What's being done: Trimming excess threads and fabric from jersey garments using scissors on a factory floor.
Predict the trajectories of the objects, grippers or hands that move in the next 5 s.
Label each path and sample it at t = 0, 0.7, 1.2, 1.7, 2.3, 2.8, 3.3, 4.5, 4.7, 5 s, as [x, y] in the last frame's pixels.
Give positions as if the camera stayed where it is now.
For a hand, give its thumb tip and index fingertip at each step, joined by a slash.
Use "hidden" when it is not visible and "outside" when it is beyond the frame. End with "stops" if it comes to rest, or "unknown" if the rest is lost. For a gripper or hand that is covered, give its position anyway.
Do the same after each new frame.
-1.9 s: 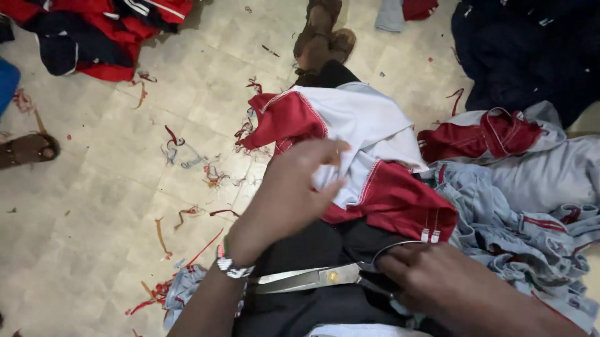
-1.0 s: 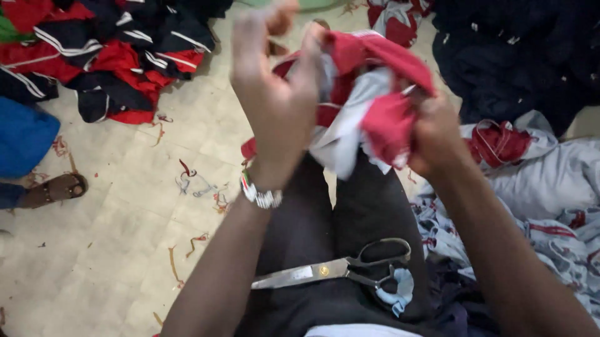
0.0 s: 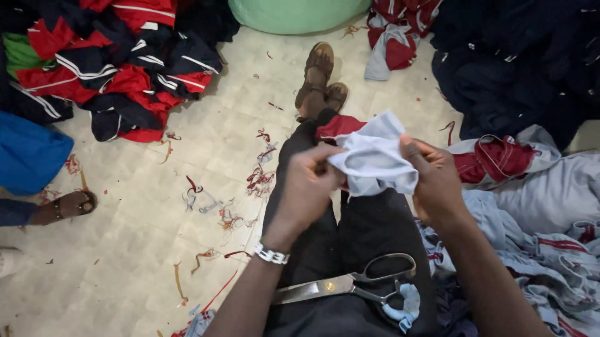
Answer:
large metal scissors with blue-wrapped handle: [330, 286] [330, 286] [330, 286] [363, 291] [425, 261] [421, 261] [418, 257] [380, 251] stops
light grey and red jersey: [372, 154] [396, 147] [385, 162] [387, 170] [396, 165] [394, 166] [394, 166] [405, 169] [423, 165] [446, 168]
left hand: [345, 167]/[349, 156] [352, 155]/[346, 124] [354, 211]/[364, 185] [361, 206]/[365, 199] [360, 206]/[365, 204] [369, 219]/[372, 215] [364, 205]/[367, 201] [384, 153]/[391, 158] [423, 161]/[404, 115] [424, 144]/[432, 133]
right hand: [401, 137]/[389, 154] [462, 135]/[445, 135] [412, 266]/[406, 252] [438, 318]/[408, 296] [460, 322]/[469, 333] [460, 313]/[459, 325] [438, 328]/[453, 322] [413, 187]/[413, 176] [437, 146]/[434, 149] [482, 130]/[474, 139]

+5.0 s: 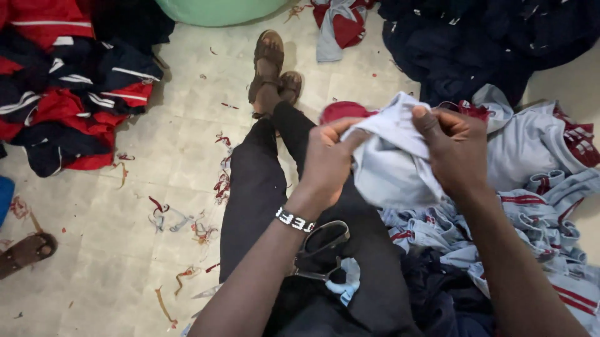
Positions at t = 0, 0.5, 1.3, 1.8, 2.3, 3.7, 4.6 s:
light grey and red jersey: [394, 154] [442, 178] [432, 134] [417, 159] [396, 156] [470, 85] [349, 124]
left hand: [367, 135]/[372, 123] [515, 262]/[519, 253] [423, 275]/[441, 262] [384, 232]/[409, 209] [278, 176]/[294, 134] [289, 117]/[292, 117] [298, 125]/[307, 114]
right hand: [419, 110]/[414, 121] [351, 165]/[345, 155] [436, 188]/[424, 181] [537, 187]/[513, 180] unknown

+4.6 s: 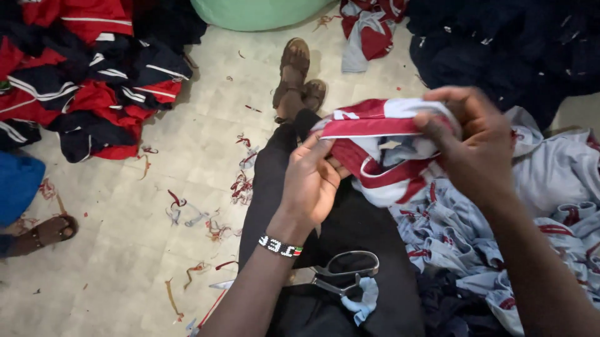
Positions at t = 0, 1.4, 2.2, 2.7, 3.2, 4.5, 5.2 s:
light grey and red jersey: [384, 145] [350, 147] [348, 146] [430, 94] hidden outside outside
light grey and red jersey: [502, 133] [502, 133] [502, 133] [502, 150] [502, 156] outside [353, 167]
left hand: [330, 140]/[340, 129] [333, 157]/[331, 126] [356, 171]/[366, 133] unknown
right hand: [418, 123]/[427, 99] [365, 160]/[363, 139] [366, 206]/[391, 133] [446, 53]/[447, 75] [460, 173]/[459, 173] outside [362, 193]/[370, 156]

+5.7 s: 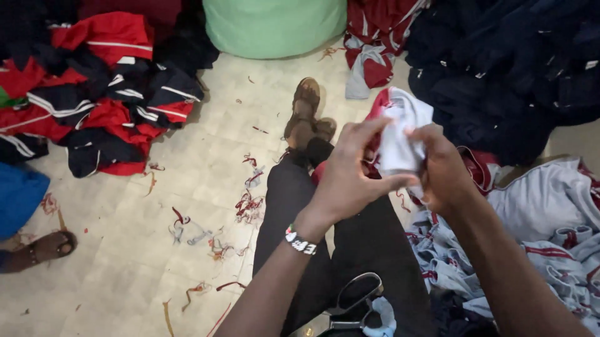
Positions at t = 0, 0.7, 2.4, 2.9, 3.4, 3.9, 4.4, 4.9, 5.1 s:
large metal scissors with blue-wrapped handle: [313, 329] [313, 329] [313, 329] [315, 325] [360, 268] [341, 234] [336, 231] [337, 241] [336, 241]
light grey and red jersey: [396, 136] [369, 157] [442, 170] [345, 202] [349, 207] [354, 210] stops
left hand: [407, 172]/[388, 128] [373, 159]/[354, 122] [342, 207]/[352, 180] [266, 215]/[269, 206] [291, 205]/[292, 206] [294, 196]/[296, 192] [258, 187]/[261, 184] [291, 206]/[293, 202] [289, 204]/[292, 201]
right hand: [413, 130]/[396, 126] [375, 152]/[375, 138] [552, 138]/[547, 119] [401, 312]/[384, 308] outside/[415, 297] [407, 262]/[408, 292] [402, 257]/[401, 291] [401, 273]/[407, 304] [395, 283]/[397, 302]

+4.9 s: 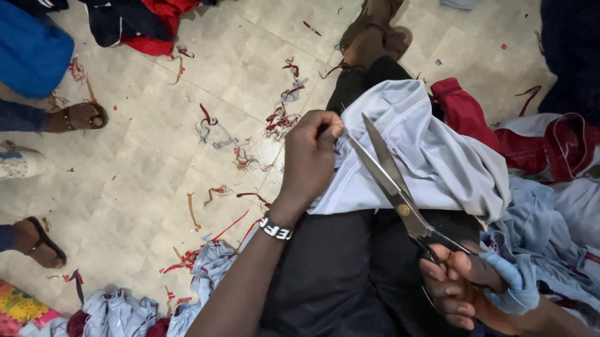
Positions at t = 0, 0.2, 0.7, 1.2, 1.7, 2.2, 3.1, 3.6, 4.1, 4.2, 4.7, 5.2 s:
large metal scissors with blue-wrapped handle: [404, 211] [398, 206] [378, 190] [395, 201] [400, 213] [377, 210] [392, 220] [377, 218] [389, 200] [406, 193] [402, 202] [403, 190]
light grey and red jersey: [422, 154] [422, 151] [421, 154] [416, 152] [418, 150] [415, 151] [411, 154] stops
left hand: [336, 132]/[341, 127] [335, 130]/[340, 127] [327, 131]/[328, 127] [327, 149]/[329, 146] [324, 147]/[327, 146] [321, 144]/[321, 144] [318, 147]/[324, 144] [308, 147]/[312, 143] [263, 156]/[254, 136] [258, 153]/[237, 120] [251, 124]/[253, 160] [333, 152]/[336, 138]
right hand: [456, 248]/[445, 277] [442, 254]/[432, 269] [420, 247]/[401, 244] [430, 246]/[425, 262] [446, 263]/[439, 274] [417, 258]/[412, 267] [448, 271]/[440, 286] [435, 253]/[422, 275] [422, 265]/[412, 254] [424, 255]/[430, 257] [426, 261]/[428, 261] [405, 264]/[447, 249]

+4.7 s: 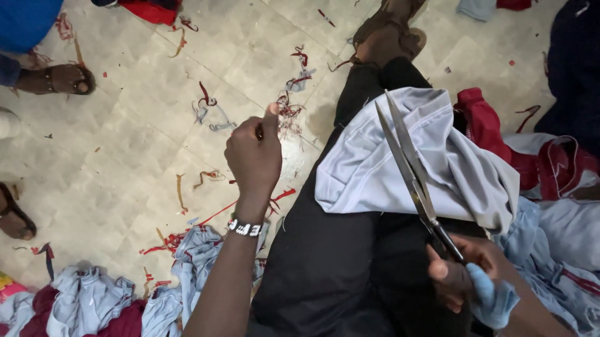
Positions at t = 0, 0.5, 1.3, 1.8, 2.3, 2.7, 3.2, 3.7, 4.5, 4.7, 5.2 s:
large metal scissors with blue-wrapped handle: [422, 206] [429, 195] [466, 178] [442, 57] outside [449, 170] [452, 221] [434, 228] [432, 218] [433, 215] [427, 221]
light grey and red jersey: [427, 159] [434, 159] [431, 159] [450, 154] [553, 125] [445, 147] [432, 145] [435, 147] [433, 150] [428, 145] [426, 143]
left hand: [274, 107]/[270, 145] [361, 148]/[365, 132] [365, 148]/[374, 139] [408, 171]/[409, 136] [413, 38]/[437, 19] [343, 142]/[350, 124] [361, 158]/[366, 152] [356, 162]/[359, 162] [350, 135]/[354, 131] [346, 141]/[352, 120] [340, 136]/[341, 135]
right hand: [434, 266]/[433, 266] [413, 268]/[458, 257] [452, 222]/[476, 216] [467, 89]/[467, 95] outside [453, 244]/[459, 231] [488, 287]/[492, 283] [503, 273]/[492, 285] [493, 269]/[481, 275] [498, 270]/[481, 271] [498, 273]/[477, 274]

